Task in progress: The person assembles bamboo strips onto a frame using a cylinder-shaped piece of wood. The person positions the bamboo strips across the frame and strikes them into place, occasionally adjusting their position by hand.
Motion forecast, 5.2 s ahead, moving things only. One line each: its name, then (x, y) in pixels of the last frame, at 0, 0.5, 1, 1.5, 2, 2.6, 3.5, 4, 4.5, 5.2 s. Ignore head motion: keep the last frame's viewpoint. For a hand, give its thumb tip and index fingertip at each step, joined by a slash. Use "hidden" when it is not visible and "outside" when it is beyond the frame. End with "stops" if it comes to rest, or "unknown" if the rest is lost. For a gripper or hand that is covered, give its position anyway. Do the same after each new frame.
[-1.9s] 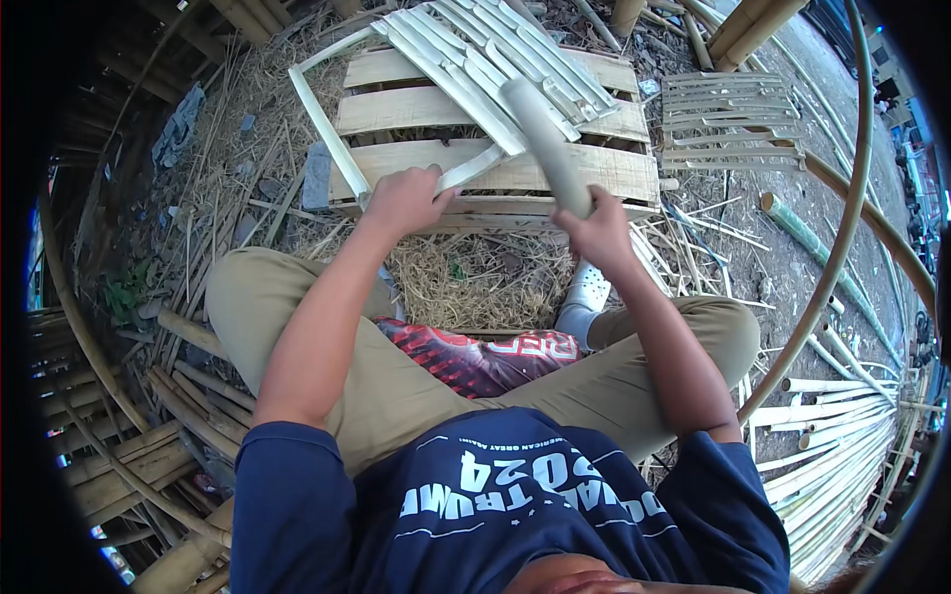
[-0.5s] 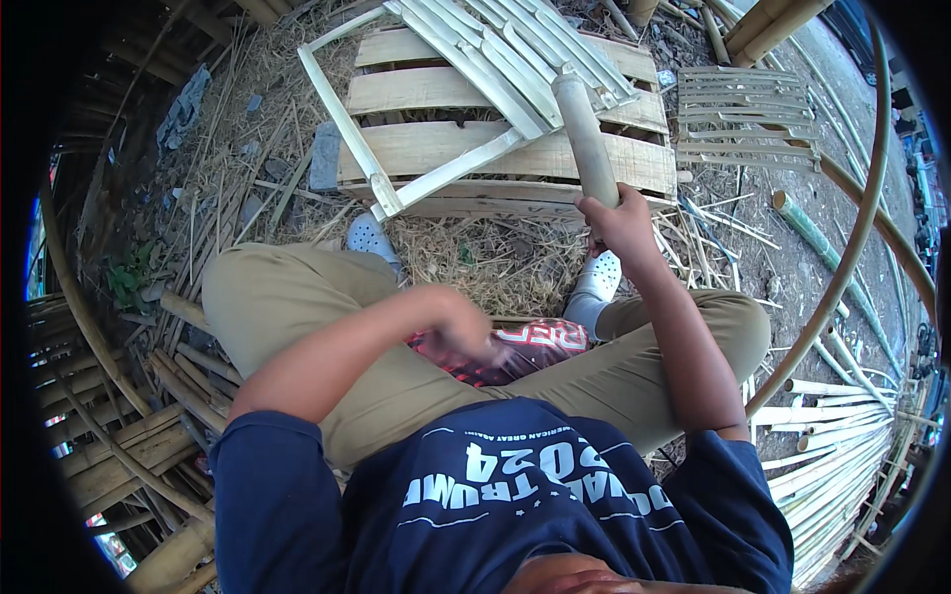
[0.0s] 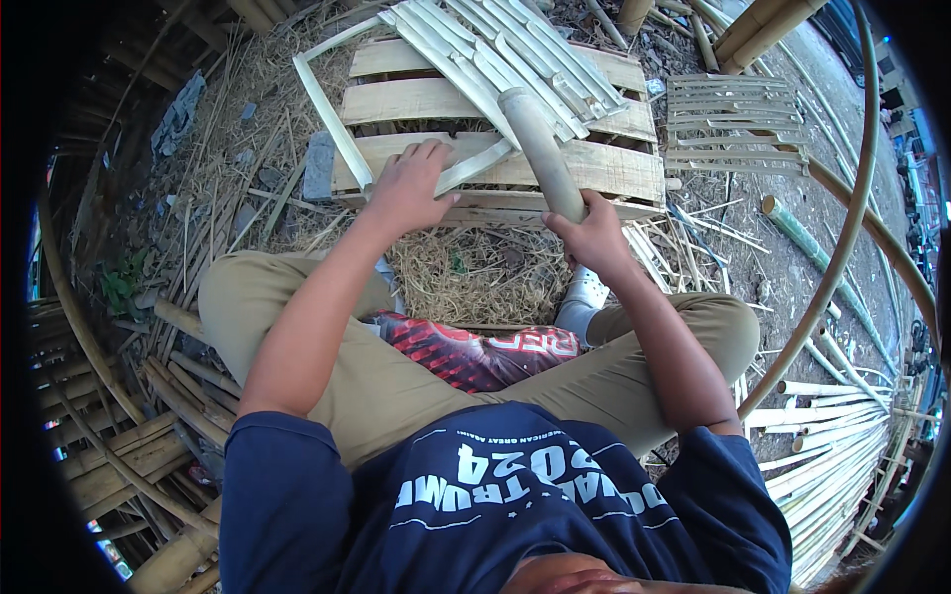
thick bamboo cylinder mallet: (542, 156) (566, 143) (562, 146) (579, 149) (596, 145) (551, 127) (545, 175) (556, 164) (551, 185) (554, 179)
left hand: (452, 193)/(447, 151) (485, 127)/(516, 103) (471, 127)/(503, 110) (516, 138)/(482, 73) (504, 155)/(465, 80) (510, 147)/(462, 75) (477, 181)/(458, 130) (472, 162)/(454, 126) (455, 156)/(438, 122) (453, 157)/(438, 124)
right hand: (545, 216)/(564, 210) (560, 201)/(578, 199) (558, 203)/(571, 201) (565, 201)/(578, 203) (574, 187)/(581, 198) (545, 190)/(562, 188) (565, 240)/(591, 223) (572, 235)/(596, 216) (565, 249)/(589, 234) (572, 241)/(596, 228)

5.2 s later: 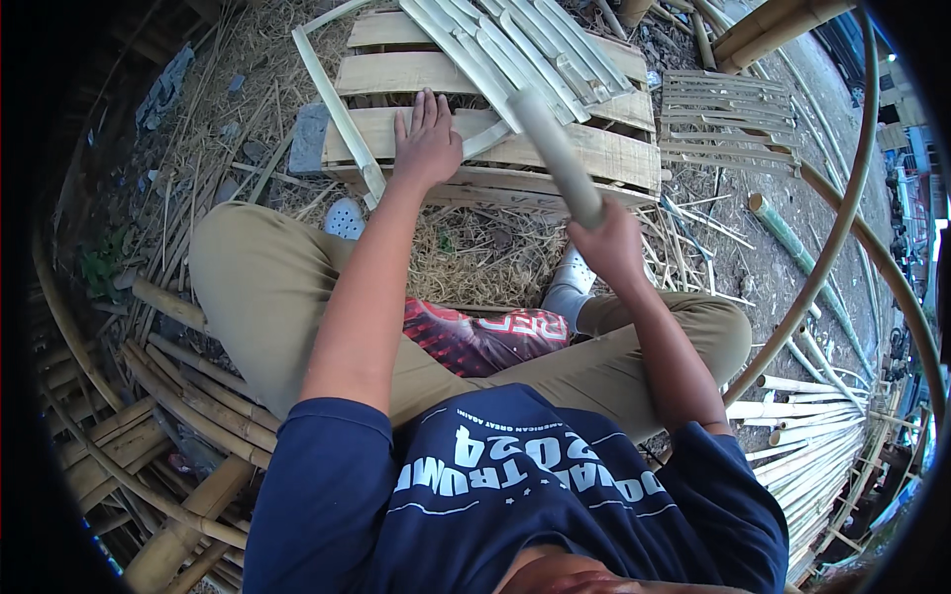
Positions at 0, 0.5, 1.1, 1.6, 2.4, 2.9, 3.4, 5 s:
thick bamboo cylinder mallet: (557, 159) (560, 156) (582, 143) (589, 131) (579, 134) (571, 133) (573, 132) (554, 180)
pale split bamboo strip: (458, 56) (458, 56) (462, 51) (477, 52) (474, 50) (472, 47) (466, 48) (472, 58)
left hand: (451, 131)/(437, 96) (453, 125)/(441, 91) (517, 137)/(517, 100) (515, 125)/(513, 103) (498, 111)/(531, 77) (505, 113)/(532, 81) (507, 113)/(516, 47) (492, 88)/(516, 53)
right hand: (572, 222)/(596, 211) (572, 224)/(595, 211) (584, 210)/(600, 209) (586, 199)/(597, 201) (577, 200)/(587, 203) (573, 196)/(587, 194) (574, 198)/(589, 199) (575, 243)/(597, 232)

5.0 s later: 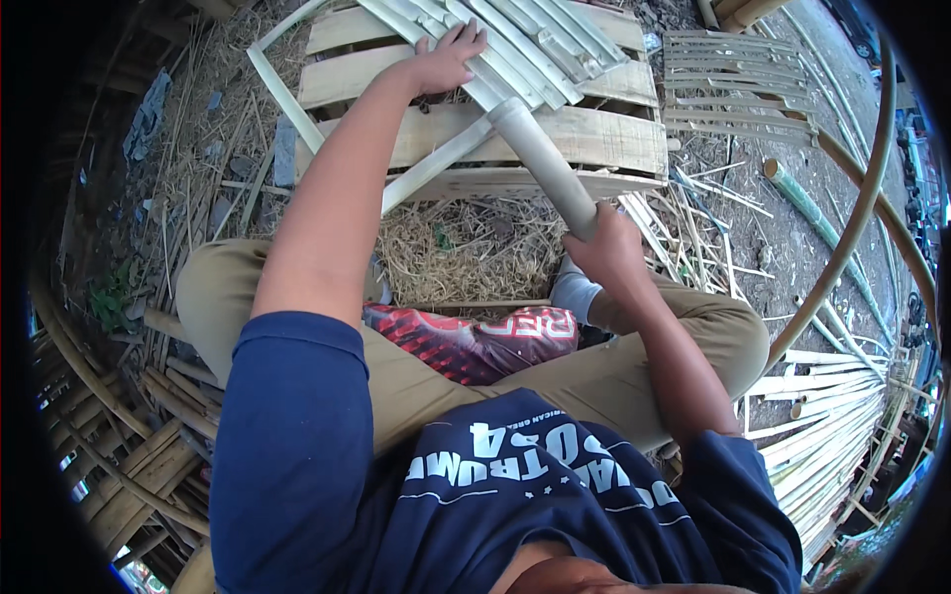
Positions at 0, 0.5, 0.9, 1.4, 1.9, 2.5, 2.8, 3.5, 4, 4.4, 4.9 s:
thick bamboo cylinder mallet: (545, 168) (551, 169) (640, 133) (616, 135) (631, 122) (676, 63) (668, 60) (649, 69) (618, 73) (609, 78) (532, 126)
pale bamboo frame with slats: (440, 48) (446, 41) (437, 43) (439, 40) (436, 51) (455, 14) (464, 1) (443, 43) (438, 41) stops
pale split bamboo strip: (432, 50) (432, 50) (432, 50) (432, 50) (432, 50) (439, 10) (449, 0) (433, 38) (433, 38) (431, 37) (420, 41)
left hand: (468, 70)/(492, 29) (468, 71)/(493, 33) (463, 69)/(491, 32) (466, 65)/(491, 29) (490, 139)/(458, 78) (483, 68)/(450, 63) (487, 49)/(479, 9) (508, 116)/(470, 64) (502, 124)/(467, 72) (497, 121)/(467, 76) (441, 109)/(460, 84)
right hand: (572, 238)/(597, 222) (575, 237)/(599, 224) (583, 212)/(605, 199) (588, 219)/(611, 210) (621, 203)/(638, 197) (650, 139)/(658, 143) (647, 138)/(657, 141) (636, 152)/(645, 151) (618, 158)/(635, 158) (613, 161)/(630, 162) (564, 205)/(587, 192)

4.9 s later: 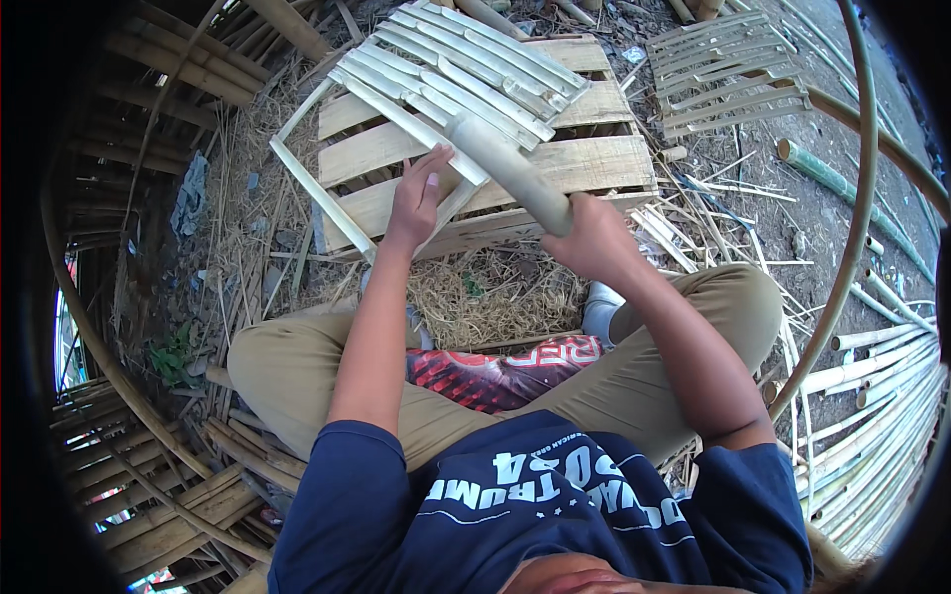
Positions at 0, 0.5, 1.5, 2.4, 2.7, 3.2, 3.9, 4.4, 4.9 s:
thick bamboo cylinder mallet: (513, 174) (525, 191) (544, 156) (561, 157) (556, 158) (553, 162) (545, 167) (539, 173) (540, 175)
left hand: (438, 175)/(450, 151) (417, 162)/(403, 132) (456, 175)/(443, 134) (474, 173)/(479, 160) (476, 193)/(479, 164) (479, 188)/(478, 168) (481, 167)/(478, 163) (462, 151)/(460, 151) (417, 141)/(411, 135)
right hand: (554, 238)/(577, 222) (558, 253)/(583, 235) (564, 231)/(591, 217) (572, 229)/(589, 225) (569, 228)/(589, 223) (565, 233)/(585, 228) (561, 236)/(581, 232) stops

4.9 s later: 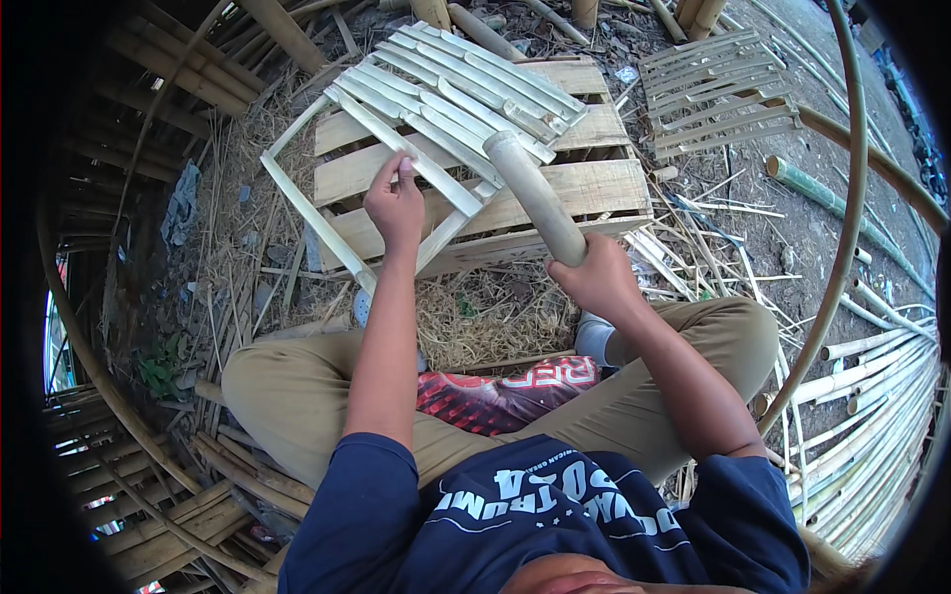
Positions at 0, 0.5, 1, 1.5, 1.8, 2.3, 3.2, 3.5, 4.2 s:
thick bamboo cylinder mallet: (535, 199) (531, 200) (538, 200) (549, 186) (547, 190) (544, 193) (572, 201) (579, 180) (584, 168)
left hand: (412, 162)/(405, 156) (469, 217)/(471, 182) (470, 219)/(468, 184) (481, 197)/(475, 167) (483, 203)/(476, 163) (482, 200)/(485, 130) (479, 193)/(464, 109) (477, 196)/(462, 111) (461, 240)/(485, 171)
right hand: (551, 265)/(574, 256) (547, 266)/(572, 255) (557, 265)/(575, 258) (550, 253)/(572, 247) (546, 254)/(564, 254) (545, 258)/(561, 262) (565, 268)/(575, 272) (572, 259)/(583, 263) (575, 230)/(586, 241)

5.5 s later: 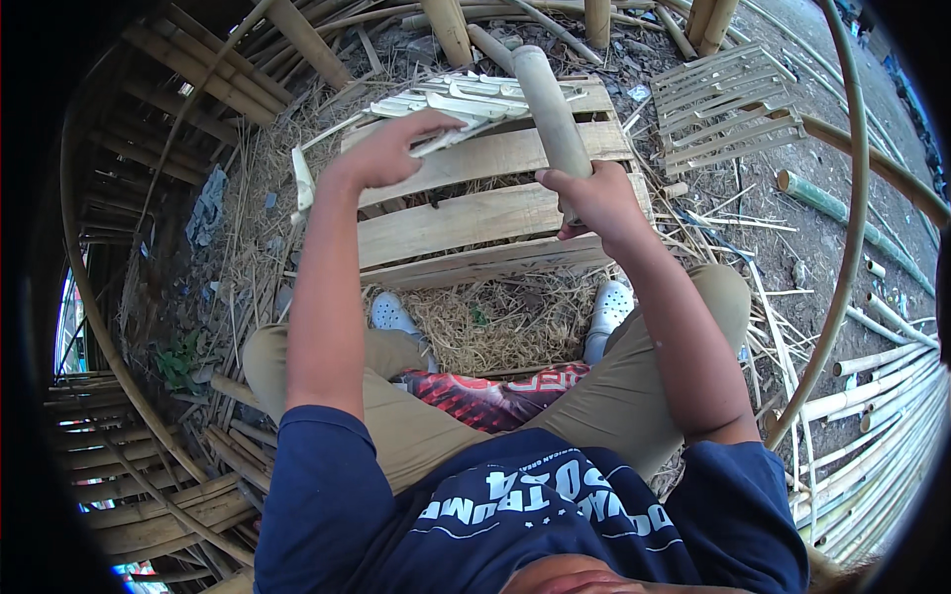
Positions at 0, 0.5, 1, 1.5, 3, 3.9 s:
thick bamboo cylinder mallet: (553, 122) (543, 105) (540, 111) (559, 125) (449, 198) (449, 198)
pale bamboo frame with slats: (423, 116) (424, 105) (428, 119) (449, 147) (462, 158) (462, 158)
pale split bamboo strip: (416, 111) (421, 109) (422, 118) (446, 156) stops
black plastic bag: hidden hidden hidden hidden (653, 387) (691, 346)
left hand: (416, 160)/(464, 124) (401, 142)/(452, 104) (414, 171)/(463, 135) (490, 245)/(524, 206) (725, 220)/(743, 164) (671, 330)/(669, 318)
right hand: (543, 178)/(562, 191) (526, 162)/(548, 174) (530, 169)/(555, 180) (569, 179)/(598, 175) (714, 368)/(713, 376) (734, 337)/(723, 351)

